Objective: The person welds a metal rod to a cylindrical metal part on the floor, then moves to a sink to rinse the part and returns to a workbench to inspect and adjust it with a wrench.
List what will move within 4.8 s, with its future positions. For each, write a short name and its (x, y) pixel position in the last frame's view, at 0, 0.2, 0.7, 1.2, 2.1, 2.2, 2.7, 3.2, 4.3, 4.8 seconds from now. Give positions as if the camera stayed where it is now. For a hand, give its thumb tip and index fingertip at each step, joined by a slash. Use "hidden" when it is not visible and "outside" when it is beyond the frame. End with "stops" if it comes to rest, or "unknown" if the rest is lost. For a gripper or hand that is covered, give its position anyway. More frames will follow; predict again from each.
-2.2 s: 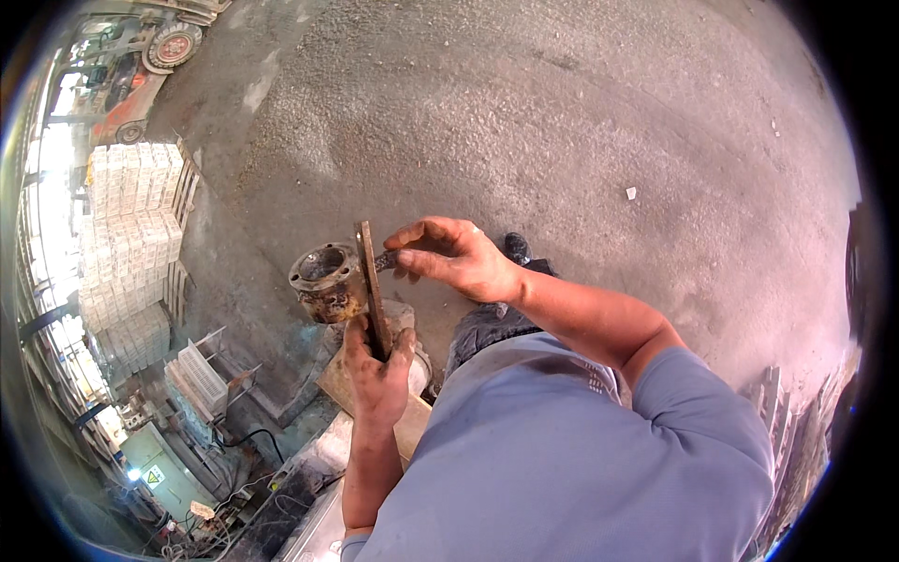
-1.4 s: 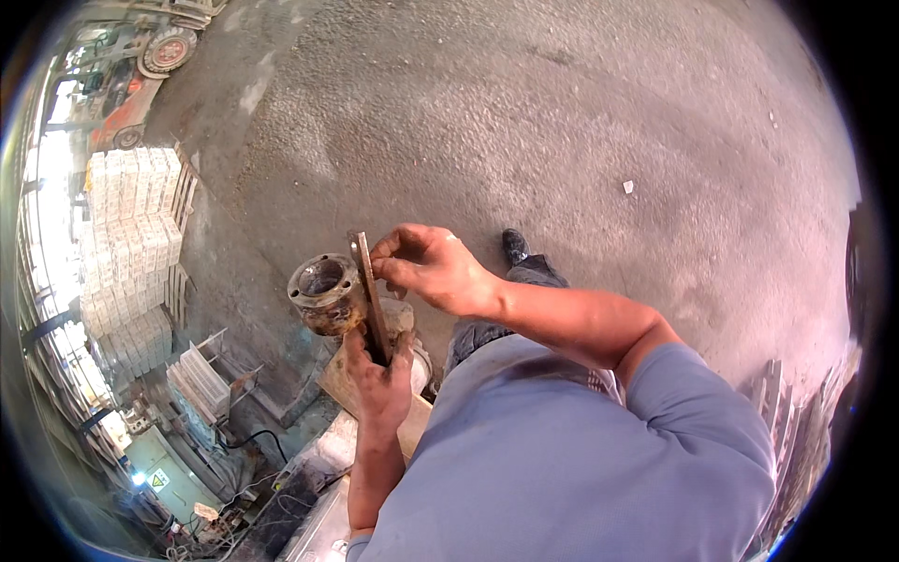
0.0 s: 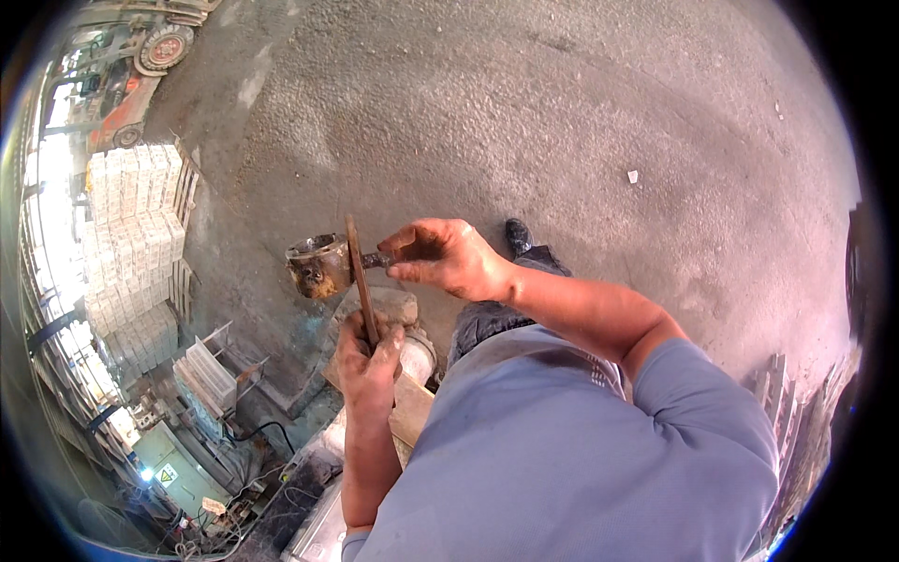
metal cylinder with rod and slotted plate: (341, 267) (348, 267) (360, 281) (360, 276) (339, 307) (336, 308) (331, 301) (336, 310) (223, 274) (198, 250)
left hand: (396, 330)/(382, 318) (402, 334)/(386, 319) (401, 340)/(396, 319) (413, 338)/(403, 318) (406, 334)/(393, 315) (405, 335)/(392, 317) (405, 337)/(387, 327) (383, 338)/(363, 335) (255, 275)/(240, 267) (207, 287)/(207, 264)
right hand: (396, 275)/(384, 250) (401, 259)/(390, 257) (398, 285)/(386, 257) (395, 283)/(407, 274) (373, 315)/(365, 291) (370, 317)/(362, 293) (359, 295)/(367, 295) (346, 282)/(388, 295) (202, 259)/(221, 262) (208, 257)/(200, 245)

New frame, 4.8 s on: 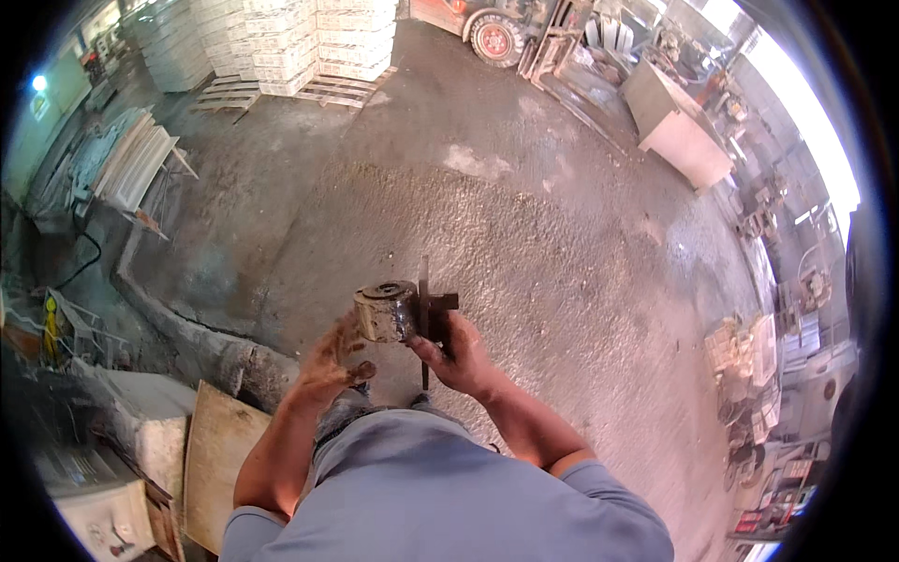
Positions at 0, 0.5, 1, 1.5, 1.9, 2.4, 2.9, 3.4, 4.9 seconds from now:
metal cylinder with rod and slotted plate: (405, 312) (390, 302) (444, 328) (481, 343) (508, 356) (507, 364) (501, 359) (513, 358) (488, 357)
left hand: (377, 375)/(374, 317) (393, 319)/(387, 271) (332, 249)/(351, 235) (485, 347)/(481, 321) (462, 329)/(463, 319) (498, 390)/(522, 333) (503, 389)/(534, 330) (504, 389)/(530, 326) (484, 374)/(469, 323)
right hand: (407, 345)/(412, 314) (385, 343)/(402, 306) (446, 360)/(450, 321) (484, 377)/(491, 349) (511, 382)/(505, 365) (508, 398)/(496, 383) (494, 394)/(481, 380) (506, 389)/(491, 364) (498, 402)/(511, 363)

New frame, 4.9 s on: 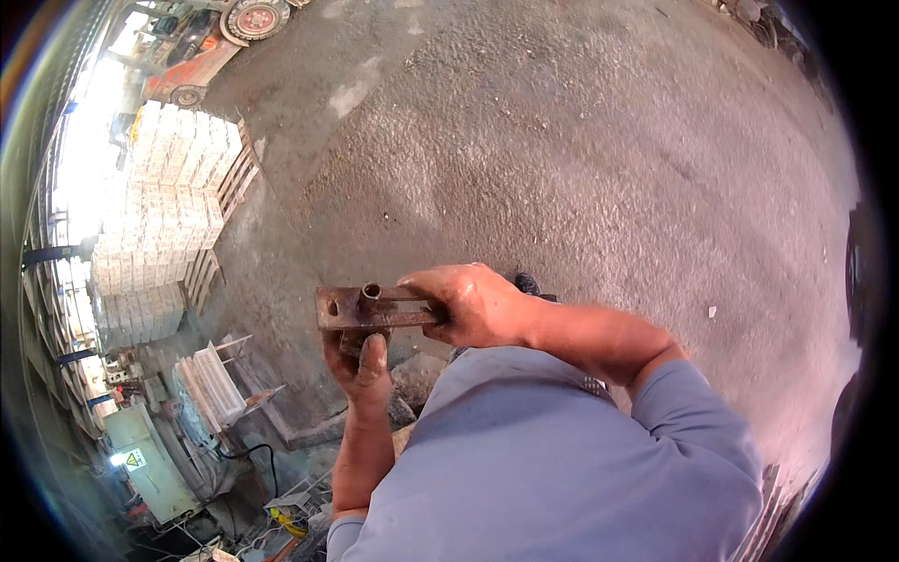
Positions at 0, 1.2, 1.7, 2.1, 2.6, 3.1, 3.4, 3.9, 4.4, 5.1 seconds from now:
metal cylinder with rod and slotted plate: (375, 309) (418, 322) (413, 316) (422, 332) (412, 323) (407, 308) (400, 304) (399, 306) (396, 303) (396, 330)
left hand: (376, 332)/(341, 300) (437, 344)/(427, 319) (424, 343)/(428, 308) (419, 367)/(430, 318) (423, 358)/(425, 318) (404, 335)/(399, 298) (413, 330)/(397, 295) (398, 324)/(398, 291) (402, 319)/(391, 289) (333, 322)/(412, 304)
right hand: (435, 323)/(405, 286) (468, 329)/(456, 308) (464, 318)/(449, 305) (474, 321)/(453, 304) (468, 322)/(454, 307) (463, 317)/(455, 302) (460, 320)/(452, 302) (455, 319)/(447, 301) (454, 316)/(448, 300) (454, 316)/(436, 300)

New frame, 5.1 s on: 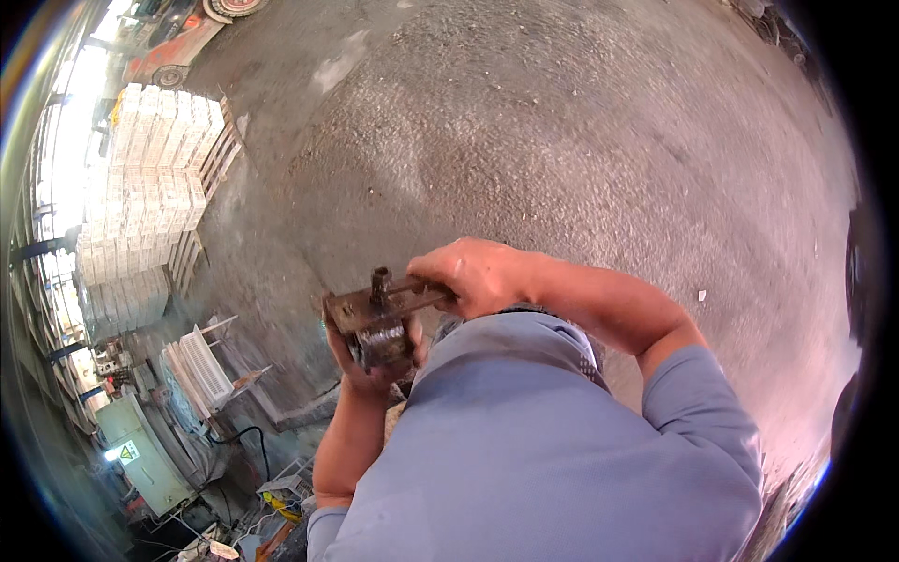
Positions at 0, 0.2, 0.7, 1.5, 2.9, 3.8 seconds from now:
metal cylinder with rod and slotted plate: (382, 318) (383, 296) (383, 304) (384, 297) (367, 299) (371, 296)
left hand: (314, 310)/(398, 289) (322, 301)/(370, 273) (335, 308)/(383, 285) (423, 321)/(365, 288) (352, 333)/(349, 285) (368, 323)/(350, 284)
right hand: (443, 302)/(424, 285) (450, 296)/(431, 275) (441, 298)/(423, 276) (434, 300)/(413, 279) (424, 306)/(413, 286) (426, 299)/(417, 286)

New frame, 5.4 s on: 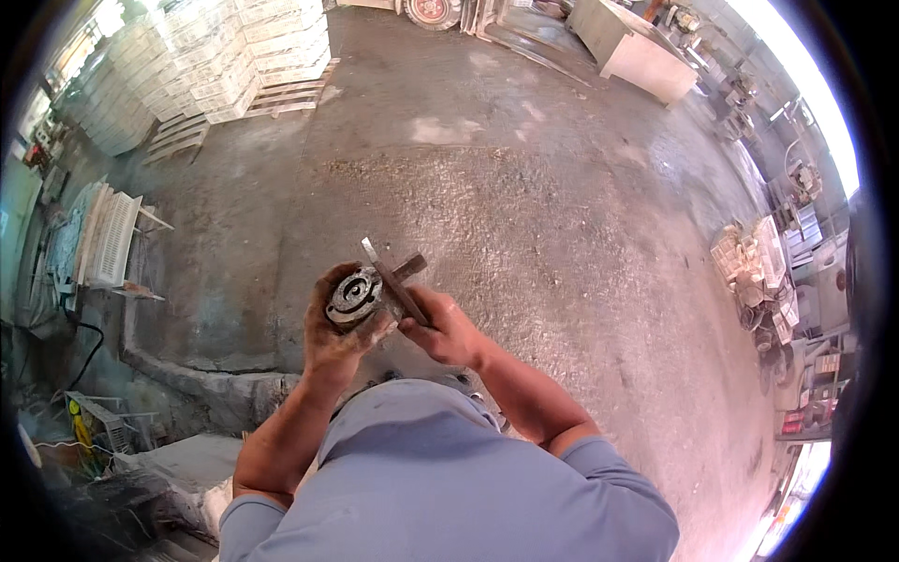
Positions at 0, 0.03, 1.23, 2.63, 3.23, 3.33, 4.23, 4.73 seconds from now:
metal cylinder with rod and slotted plate: (375, 292) (369, 291) (259, 230) (117, 242) (94, 295) (89, 303) (72, 333) (81, 337)
left hand: (385, 315)/(356, 267) (378, 313)/(350, 265) (250, 248)/(246, 237) (122, 238)/(115, 235) (100, 293)/(92, 307) (95, 302)/(90, 321) (68, 330)/(76, 334) (80, 344)/(85, 338)
right hand: (402, 323)/(401, 306) (397, 322)/(396, 304) (297, 222)/(285, 210) (137, 217)/(114, 221) (100, 274)/(89, 276) (95, 283)/(84, 284) (58, 306)/(54, 312) (81, 323)/(73, 339)

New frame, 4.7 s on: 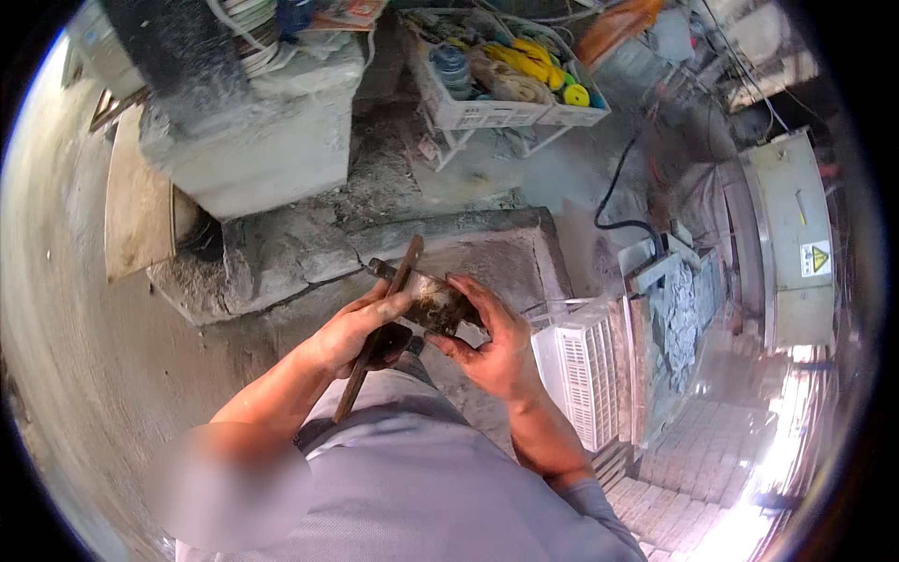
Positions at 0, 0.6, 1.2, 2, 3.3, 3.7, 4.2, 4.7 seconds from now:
metal cylinder with rod and slotted plate: (419, 302) (323, 329) (372, 336) (369, 331) (361, 351) (365, 366) (426, 428) (532, 480)
left hand: (397, 287)/(425, 297) (303, 298)/(317, 319) (352, 299)/(360, 320) (343, 301)/(356, 313) (336, 324)/(351, 328) (348, 335)/(370, 350) (436, 422)/(415, 408) (527, 497)/(522, 478)
right hand: (431, 338)/(455, 278) (351, 369)/(347, 311) (394, 377)/(403, 320) (387, 377)/(394, 313) (377, 396)/(387, 344) (376, 405)/(402, 358) (412, 458)/(461, 431) (516, 553)/(525, 548)

